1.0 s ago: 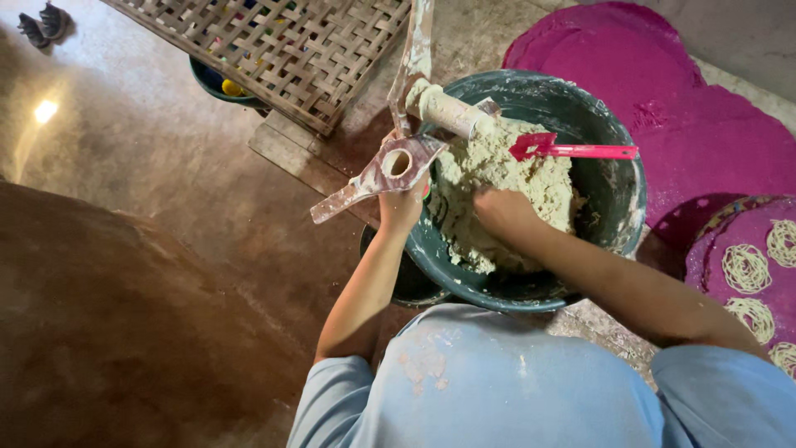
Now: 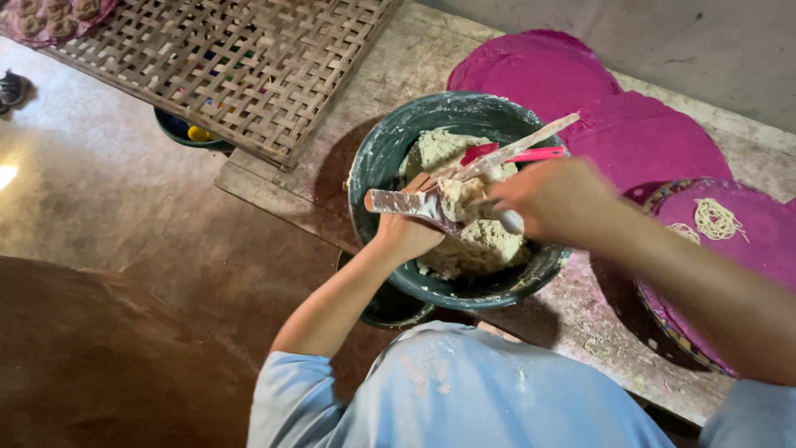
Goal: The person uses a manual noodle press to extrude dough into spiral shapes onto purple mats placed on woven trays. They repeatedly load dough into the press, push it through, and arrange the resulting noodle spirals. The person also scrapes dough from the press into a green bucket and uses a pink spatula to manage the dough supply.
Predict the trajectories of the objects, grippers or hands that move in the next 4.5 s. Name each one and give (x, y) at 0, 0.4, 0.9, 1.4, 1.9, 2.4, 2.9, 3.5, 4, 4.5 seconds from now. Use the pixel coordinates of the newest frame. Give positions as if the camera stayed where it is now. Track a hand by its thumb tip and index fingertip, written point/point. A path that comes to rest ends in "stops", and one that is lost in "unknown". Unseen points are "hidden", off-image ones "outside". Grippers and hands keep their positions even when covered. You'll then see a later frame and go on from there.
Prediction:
wooden manual noodle press: (433, 203) (421, 202) (410, 192) (414, 198) (409, 178) (409, 157) (432, 174) (692, 372) outside outside
flat wooden stick: (485, 204) (481, 198) (482, 186) (471, 192) (443, 150) (474, 193) (497, 241) stops
lump of pale dough: (458, 197) (440, 191) (432, 174) (434, 180) (424, 163) (432, 149) hidden hidden hidden hidden
left hand: (457, 218)/(454, 178) (447, 215)/(436, 167) (434, 201)/(433, 174) (434, 202)/(440, 168) (424, 167)/(416, 129) (427, 163)/(421, 118) (445, 206)/(445, 187) (662, 378)/(672, 345) (780, 385)/(791, 336) (616, 305)/(606, 274)
right hand: (514, 206)/(507, 203) (539, 198)/(524, 194) (560, 180)/(534, 178) (537, 194)/(513, 186) (485, 199)/(477, 172) (490, 207)/(483, 189) (533, 204)/(538, 148) (793, 439)/outside outside outside

